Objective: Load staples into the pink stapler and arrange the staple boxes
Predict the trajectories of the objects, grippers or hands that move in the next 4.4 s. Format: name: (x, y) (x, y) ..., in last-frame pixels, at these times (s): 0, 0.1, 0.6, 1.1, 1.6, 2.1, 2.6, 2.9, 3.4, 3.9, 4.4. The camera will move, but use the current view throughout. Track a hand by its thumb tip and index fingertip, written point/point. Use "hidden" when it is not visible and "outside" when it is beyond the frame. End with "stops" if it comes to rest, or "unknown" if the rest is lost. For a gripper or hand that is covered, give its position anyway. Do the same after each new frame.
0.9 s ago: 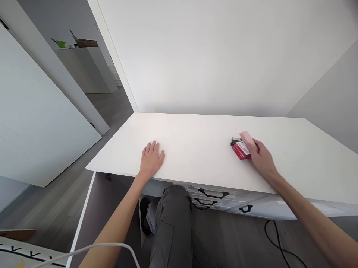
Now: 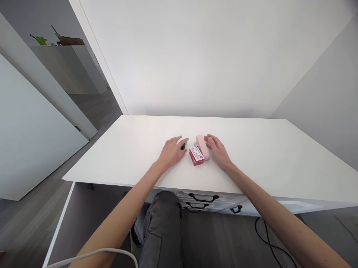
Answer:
black-headed keys: (183, 146) (184, 144) (152, 137) (143, 137) stops
red and white staple box: (197, 153) (197, 153) (197, 153) (197, 153) (197, 153) (178, 151) (150, 149) stops
red and white staple box: (195, 157) (195, 157) (195, 157) (195, 157) (195, 157) (179, 155) (143, 151) stops
red and white staple box: (195, 160) (195, 160) (195, 160) (195, 160) (195, 160) (180, 158) (138, 153) (135, 153) (129, 156) (130, 155) (132, 154)
left hand: (185, 149)/(187, 139) (185, 147)/(187, 139) (153, 139)/(152, 133) (145, 139)/(142, 134) (198, 167)/(192, 141) (183, 160)/(174, 141) (149, 157)/(139, 138) (145, 158)/(133, 137) (135, 159)/(125, 141) (149, 157)/(150, 146) (191, 154)/(189, 151)
right hand: (210, 137)/(206, 134) (210, 137)/(206, 134) (209, 137)/(206, 135) (203, 141)/(202, 136) (203, 141)/(202, 136) (204, 141)/(202, 137) (203, 142)/(202, 138) (203, 142)/(202, 139) (203, 143)/(202, 139) (197, 152)/(197, 142) (196, 152)/(196, 147)

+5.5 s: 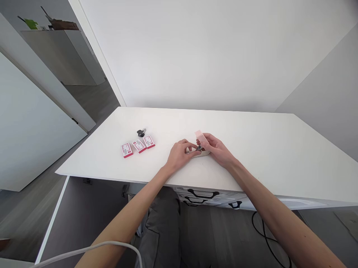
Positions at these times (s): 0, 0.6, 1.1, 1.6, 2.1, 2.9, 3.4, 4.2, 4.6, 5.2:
pink stapler: (202, 143) (199, 144) (197, 148) (197, 148) (198, 151) (199, 150) (195, 150) (158, 129) stops
strip of metal staples: hidden hidden hidden hidden hidden (170, 149) (155, 154) (154, 155) (162, 154) (183, 154)
left hand: (201, 152)/(198, 150) (194, 149)/(196, 150) (196, 148)/(197, 150) (196, 148)/(196, 151) (198, 150)/(199, 153) (168, 147)/(167, 150) (153, 153)/(153, 156) (153, 152)/(153, 156) (161, 153)/(161, 156) (152, 148)/(147, 134)
right hand: (201, 142)/(197, 138) (200, 144)/(195, 139) (201, 145)/(195, 140) (202, 145)/(196, 141) (204, 144)/(198, 144) (203, 144)/(197, 142) (194, 152)/(192, 148) (165, 138)/(166, 133) (160, 159)/(162, 157) (185, 152)/(184, 154)

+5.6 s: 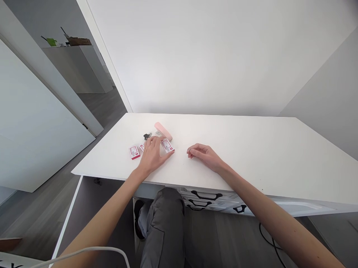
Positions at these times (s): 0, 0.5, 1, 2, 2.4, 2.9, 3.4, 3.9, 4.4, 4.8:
red and white staple box: (167, 146) (183, 148) (183, 152) (183, 151) (183, 151) (180, 149) (179, 149) (186, 150) (189, 150) (190, 152)
strip of metal staples: (189, 153) (189, 152) (195, 151) (196, 146) (192, 149) (189, 151) (188, 150) hidden hidden hidden
left hand: (172, 151)/(166, 138) (192, 156)/(183, 142) (183, 147)/(179, 147) (180, 146)/(179, 148) (181, 147)/(177, 149) (176, 145)/(171, 144) (175, 145)/(170, 143) (183, 150)/(180, 143) (187, 153)/(184, 145) (190, 156)/(186, 148)
right hand: (191, 151)/(189, 154) (192, 152)/(189, 154) (196, 150)/(192, 155) (198, 144)/(196, 150) (193, 147)/(192, 152) (191, 151)/(190, 153) (194, 145)/(192, 145) (194, 147)/(191, 147) (198, 145)/(194, 146) (197, 146)/(194, 146)

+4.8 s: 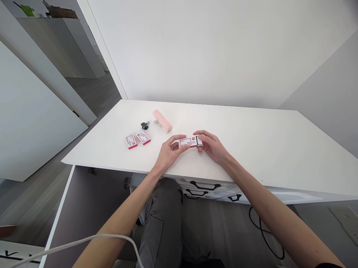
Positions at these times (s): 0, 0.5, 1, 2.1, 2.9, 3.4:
red and white staple box: (190, 142) (189, 144) (188, 142) (162, 136) (152, 136) (152, 136)
left hand: (190, 146)/(186, 138) (190, 147)/(188, 139) (190, 144)/(185, 138) (118, 134)/(115, 134) (123, 136)/(124, 135) (122, 137)/(124, 136)
right hand: (198, 136)/(194, 136) (196, 139)/(191, 138) (198, 135)/(190, 137) (165, 136)/(167, 137) (157, 137)/(159, 136) (158, 138)/(158, 138)

